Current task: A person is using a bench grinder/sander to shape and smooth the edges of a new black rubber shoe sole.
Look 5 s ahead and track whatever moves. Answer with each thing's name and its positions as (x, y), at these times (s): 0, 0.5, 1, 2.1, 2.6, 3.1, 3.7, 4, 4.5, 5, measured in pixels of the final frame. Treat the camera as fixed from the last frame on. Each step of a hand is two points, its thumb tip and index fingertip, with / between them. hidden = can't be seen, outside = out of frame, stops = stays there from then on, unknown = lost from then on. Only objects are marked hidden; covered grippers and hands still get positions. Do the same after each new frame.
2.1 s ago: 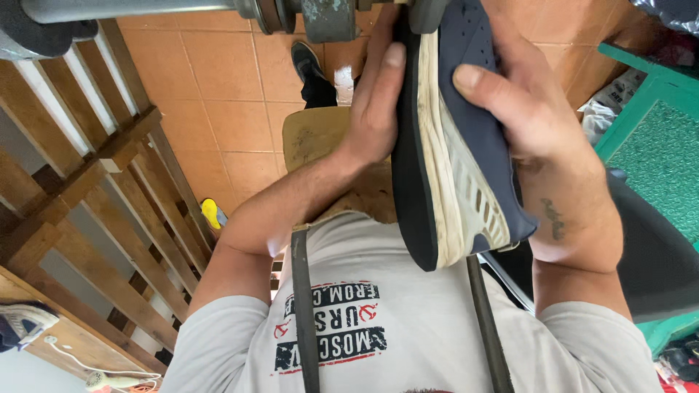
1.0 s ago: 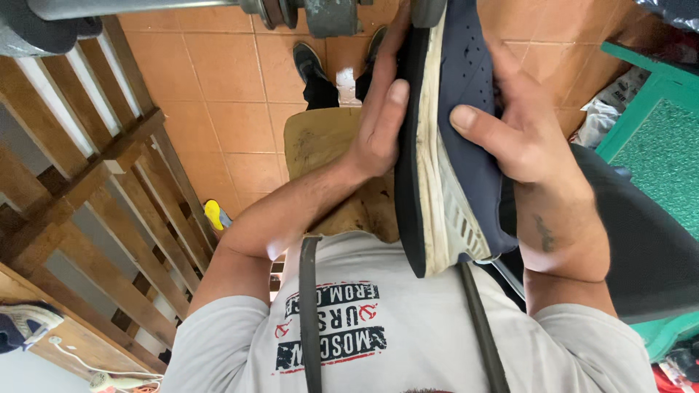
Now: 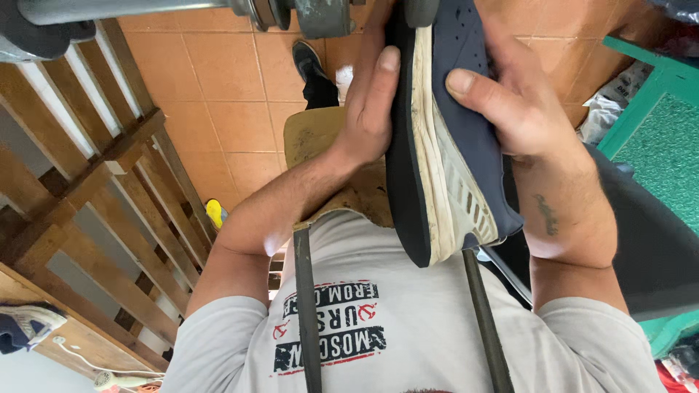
navy sneaker with white and black sole: (448, 129) (452, 118) (455, 107) (459, 103) (455, 102) (458, 95) (451, 111) (454, 112) (451, 127) (449, 124)
left hand: (388, 58)/outside (389, 36)/(396, 5) (386, 29)/(411, 29) (391, 23)/(410, 34) (390, 26)/(406, 42) (392, 19)/(409, 39) (391, 23)/(415, 25) (394, 25)/(423, 26) (398, 58)/(407, 9) (396, 55)/(402, 7)
right hand: (457, 83)/(437, 16) (461, 53)/(433, 13) (462, 28)/(437, 8) (465, 7)/outside (461, 15)/(435, 13) (468, 9)/outside (462, 24)/(436, 9) (464, 33)/(438, 3) (461, 80)/(442, 14) (462, 78)/(441, 19)

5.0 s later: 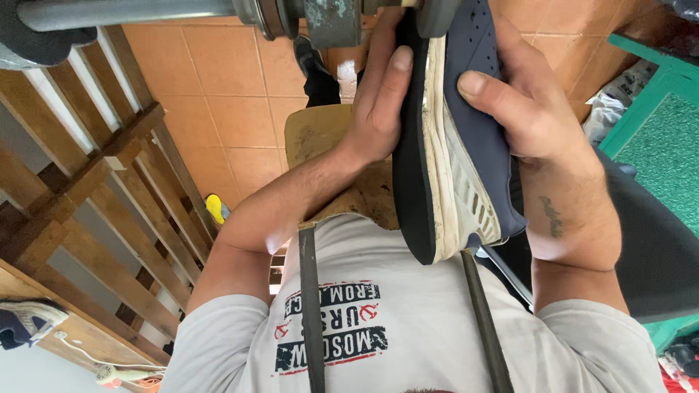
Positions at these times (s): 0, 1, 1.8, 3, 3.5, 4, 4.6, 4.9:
navy sneaker with white and black sole: (453, 129) (460, 109) (463, 99) (440, 83) (433, 73) (448, 84) (457, 81) (461, 73)
left hand: (401, 59)/(408, 8) (396, 36)/(411, 45) (382, 18)/outside (398, 83)/(405, 39) (387, 65)/(386, 19) (385, 81)/(390, 25) (391, 66)/(392, 9) (391, 56)/(391, 11)
right hand: (469, 85)/(447, 23) (470, 13)/(439, 5) (473, 2)/outside (446, 60)/(481, 1) (432, 119)/(497, 20) (458, 129)/(500, 32) (489, 106)/(505, 17) (496, 91)/(501, 13)

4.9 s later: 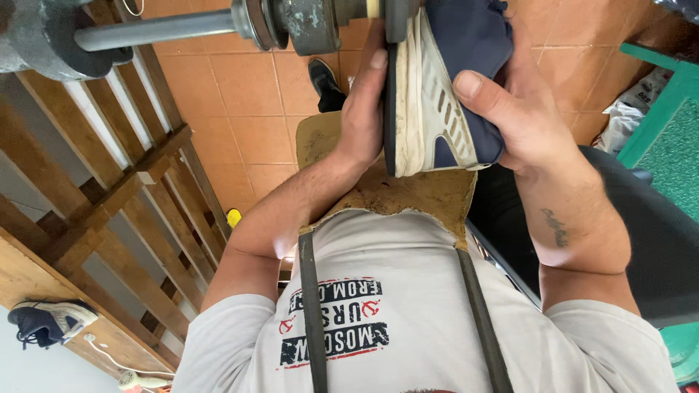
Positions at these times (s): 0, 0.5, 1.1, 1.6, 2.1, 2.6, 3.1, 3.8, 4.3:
navy sneaker with white and black sole: (442, 74) (443, 70) (440, 62) (442, 65) (435, 62) (438, 71) stops
left hand: (378, 62)/(380, 25) (378, 56)/(379, 23) (373, 44)/(379, 21) (375, 44)/(378, 20) (367, 33)/(390, 17) (371, 49)/(373, 18) (373, 50)/(384, 23) (373, 49)/(396, 33) (372, 49)/(377, 13)
right hand: (468, 86)/(475, 19) (469, 71)/(478, 7) (462, 54)/outside (462, 57)/(461, 10) (455, 39)/(448, 21) (460, 66)/(462, 12) (461, 68)/(465, 9) (460, 68)/(463, 10) (459, 74)/(465, 11)

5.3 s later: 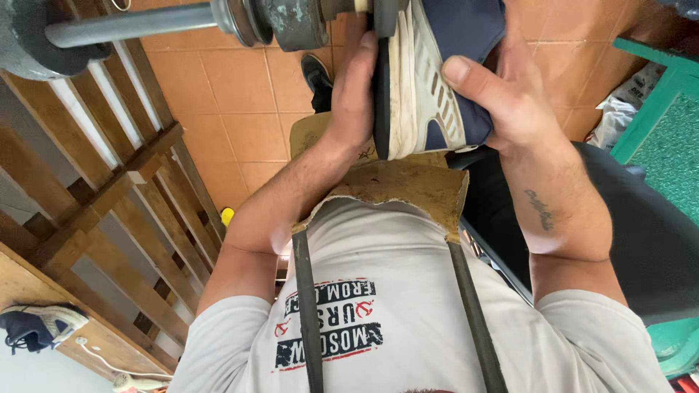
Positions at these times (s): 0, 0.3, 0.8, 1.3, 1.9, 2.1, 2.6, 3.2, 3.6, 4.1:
navy sneaker with white and black sole: (435, 66) (434, 77) (438, 81) (439, 73) (439, 64) (437, 65) (439, 70) stops
left hand: (367, 46)/(382, 14) (369, 65)/(368, 14) (372, 66)/(373, 14) (370, 57)/(383, 55) (368, 45)/(370, 7) (368, 42)/(375, 2) (370, 53)/(367, 11) (368, 52)/(367, 6) (368, 53)/(360, 14) (371, 60)/(365, 17)
right hand: (456, 73)/(466, 8) (451, 93)/(470, 11) (458, 95)/(476, 11) (458, 81)/(471, 0) (458, 64)/outside (458, 66)/outside (457, 77)/(464, 2) (455, 78)/(461, 5) (456, 77)/(464, 0) (459, 86)/outside

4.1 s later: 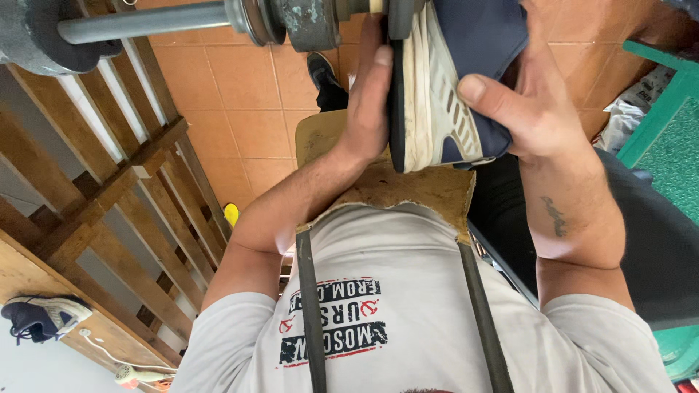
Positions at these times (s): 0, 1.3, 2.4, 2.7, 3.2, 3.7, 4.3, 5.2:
navy sneaker with white and black sole: (450, 74) (451, 77) (448, 55) (450, 62) (448, 82) (451, 72) stops
left hand: (380, 59)/(374, 16) (381, 62)/(379, 19) (377, 33)/(402, 20) (377, 45)/(388, 18) (382, 73)/(377, 18) (390, 73)/(396, 41) (393, 58)/(395, 37) (378, 81)/(377, 28)
right hand: (470, 87)/outside (471, 92)/(485, 12) (467, 45)/(462, 9) (468, 60)/(469, 7) (467, 102)/(480, 26) (444, 114)/(507, 23) (433, 113)/(499, 23) (460, 94)/(488, 6)

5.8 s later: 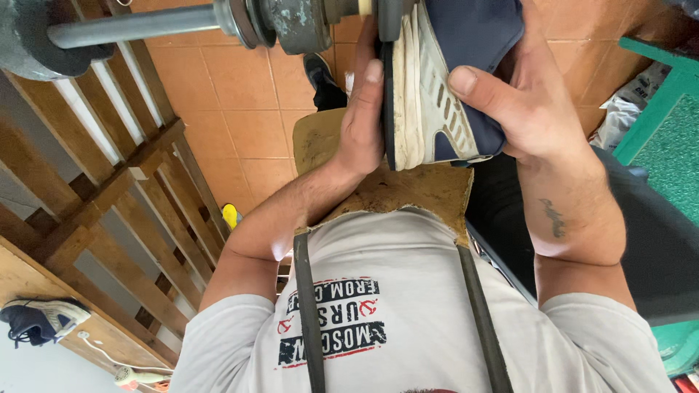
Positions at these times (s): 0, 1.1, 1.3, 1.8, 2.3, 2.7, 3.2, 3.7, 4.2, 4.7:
left hand: (374, 73)/(371, 22) (376, 53)/(371, 18) (377, 58)/(371, 19) (377, 59)/(371, 19) (376, 58)/(375, 18) (376, 64)/(371, 24) (376, 73)/(373, 24) stops
right hand: (459, 81)/outside (463, 55)/(466, 2) (463, 60)/outside (467, 61)/outside (465, 63)/outside (466, 73)/outside (467, 80)/(473, 6) (465, 81)/(473, 6) (469, 86)/(478, 6) (468, 89)/(480, 9)

